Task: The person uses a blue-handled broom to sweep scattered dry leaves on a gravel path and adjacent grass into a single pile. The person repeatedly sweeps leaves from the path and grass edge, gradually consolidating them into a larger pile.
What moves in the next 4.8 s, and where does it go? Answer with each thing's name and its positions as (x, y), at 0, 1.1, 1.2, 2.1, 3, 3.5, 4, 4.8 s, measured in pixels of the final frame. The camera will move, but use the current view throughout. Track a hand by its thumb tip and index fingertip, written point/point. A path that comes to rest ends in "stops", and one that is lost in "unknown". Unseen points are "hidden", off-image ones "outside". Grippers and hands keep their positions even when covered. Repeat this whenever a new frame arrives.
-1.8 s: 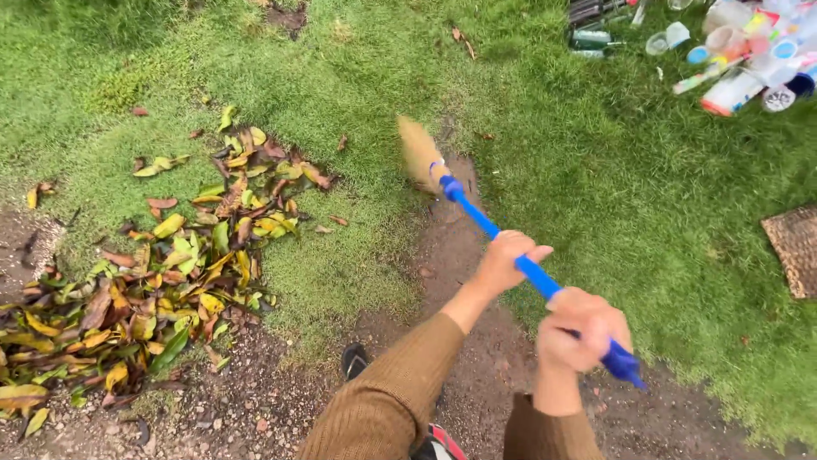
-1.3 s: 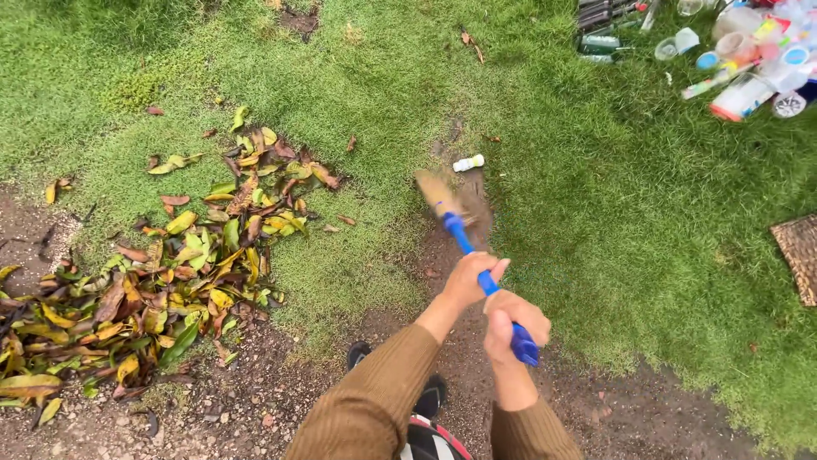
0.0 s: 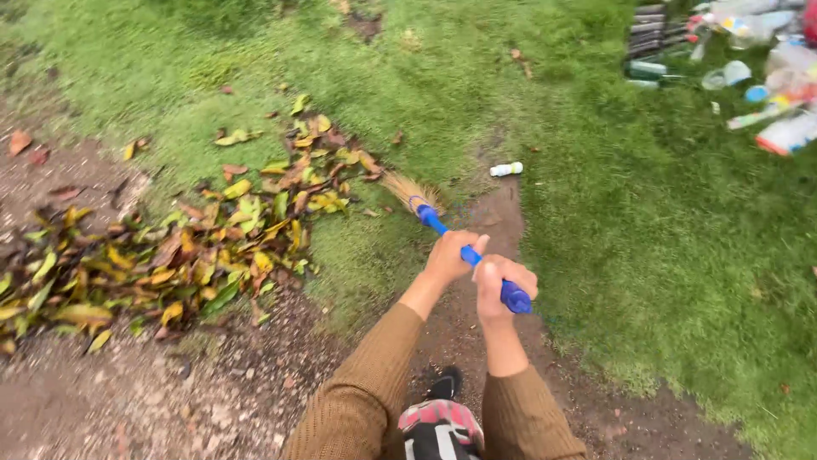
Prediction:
blue-handled straw broom: (440, 229) (413, 258) (434, 268) (508, 316) (370, 233) (335, 180) (209, 169) (210, 160)
pile of yellow and brown leaves: (214, 239) (214, 239) (214, 239) (214, 239) (214, 239) (214, 239) (77, 222) (15, 212)
left hand: (487, 241)/(470, 255) (451, 260)/(440, 283) (473, 271)/(458, 293) (570, 352)/(538, 360) (445, 241)/(424, 255) (348, 224)/(354, 240) (278, 189)/(272, 209) (304, 179)/(298, 189)
right hand: (486, 263)/(481, 287) (418, 327)/(424, 358) (443, 350)/(446, 380) outside (450, 323)/(445, 325) (291, 206)/(315, 221) (176, 218)/(202, 238) (198, 169)/(229, 195)

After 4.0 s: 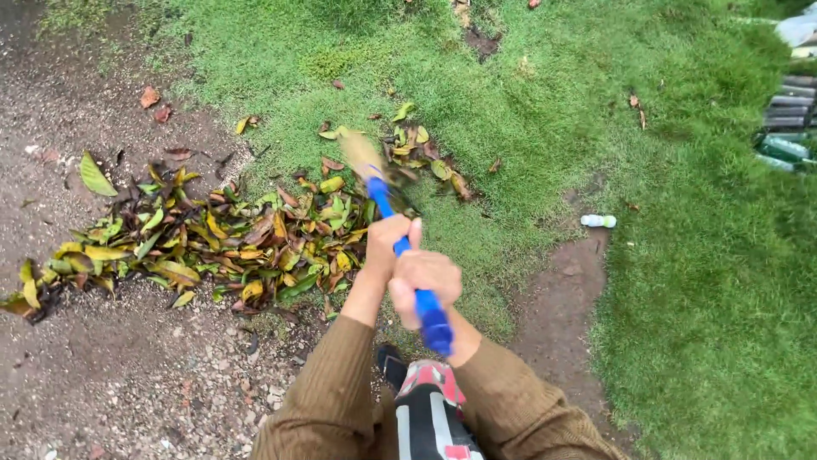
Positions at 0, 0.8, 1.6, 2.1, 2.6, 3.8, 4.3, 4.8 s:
blue-handled straw broom: (386, 211) (386, 200) (449, 208) (534, 188) (530, 151) (456, 150) (449, 124) (433, 113)
pile of yellow and brown leaves: (262, 236) (241, 227) (277, 214) (311, 196) (311, 196) (277, 179) (262, 183) (249, 172)
left hand: (422, 229)/(412, 246) (450, 224)/(440, 231) (484, 233)/(465, 247) (576, 208)/(561, 229) (608, 182)/(583, 206) (498, 171)/(491, 191) (486, 147)/(480, 134) (491, 130)/(461, 98)
right hand: (387, 280)/(395, 297) (420, 238)/(431, 263) (475, 255)/(468, 272) (571, 256)/(569, 263) (679, 243)/(668, 265) (507, 200)/(509, 204) (471, 172)/(475, 192) (522, 167)/(523, 187)

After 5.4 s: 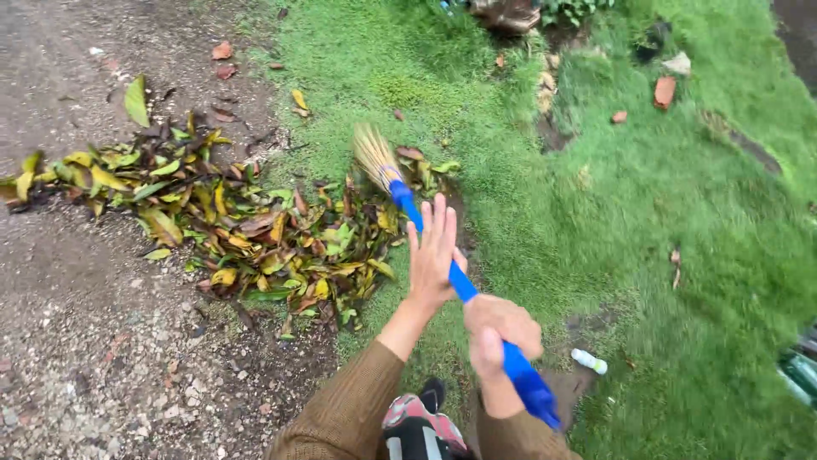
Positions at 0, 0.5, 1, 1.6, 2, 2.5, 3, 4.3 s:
blue-handled straw broom: (416, 220) (440, 247) (445, 192) (447, 211) (449, 204) (465, 231) (472, 229) (430, 209)
pile of yellow and brown leaves: (255, 225) (251, 230) (263, 219) (263, 219) (263, 219) (282, 230) (249, 227) (249, 227)
left hand: (456, 254)/(452, 211) (463, 262)/(455, 223) (492, 237)/(496, 200) (454, 229)/(456, 199) (470, 230)/(478, 200) (492, 255)/(500, 222) (493, 241)/(506, 216) (462, 248)/(485, 232)
right hand: (484, 327)/(472, 334) (452, 305)/(449, 318) (534, 339)/(524, 352) (445, 290)/(439, 301) (503, 312)/(486, 322) (519, 302)/(508, 320) (495, 269)/(486, 283) (470, 317)/(460, 338)

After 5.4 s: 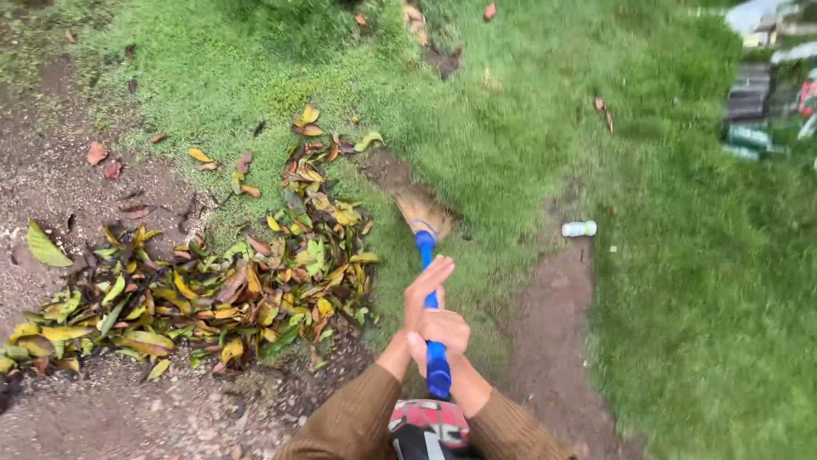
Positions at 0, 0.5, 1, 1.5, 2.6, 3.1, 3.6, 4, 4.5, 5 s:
blue-handled straw broom: (428, 261) (385, 267) (390, 300) (390, 300) (382, 289) (446, 272) (431, 276) (425, 272) (418, 270) (393, 260)
left hand: (441, 284)/(451, 263) (439, 285)/(455, 268) (425, 321)/(433, 305) (449, 324)/(466, 311) (430, 304)/(437, 290) (487, 292)/(496, 279) (429, 305)/(440, 264) (447, 287)/(447, 275) (435, 332)/(437, 310) (384, 421)/(413, 341)
right hand: (404, 332)/(420, 348) (435, 413)/(445, 417) (364, 417)/(381, 427) outside (411, 415)/(421, 415) (477, 369)/(488, 380) (413, 351)/(425, 349) (424, 316)/(419, 316) (421, 256)/(413, 263) (385, 268)/(390, 269)

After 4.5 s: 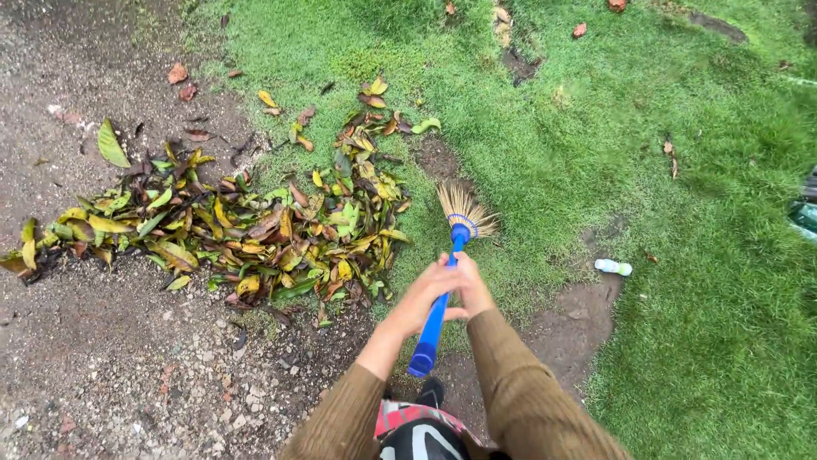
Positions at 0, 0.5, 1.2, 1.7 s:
blue-handled straw broom: (453, 257) (427, 244) (426, 234) (400, 264)
left hand: (462, 313)/(470, 292) (399, 376)/(445, 309) (440, 366)/(473, 370) (398, 336)/(423, 342)
right hand: (455, 248)/(445, 253) (417, 250)/(422, 253) (422, 226)/(423, 231) (394, 252)/(400, 257)

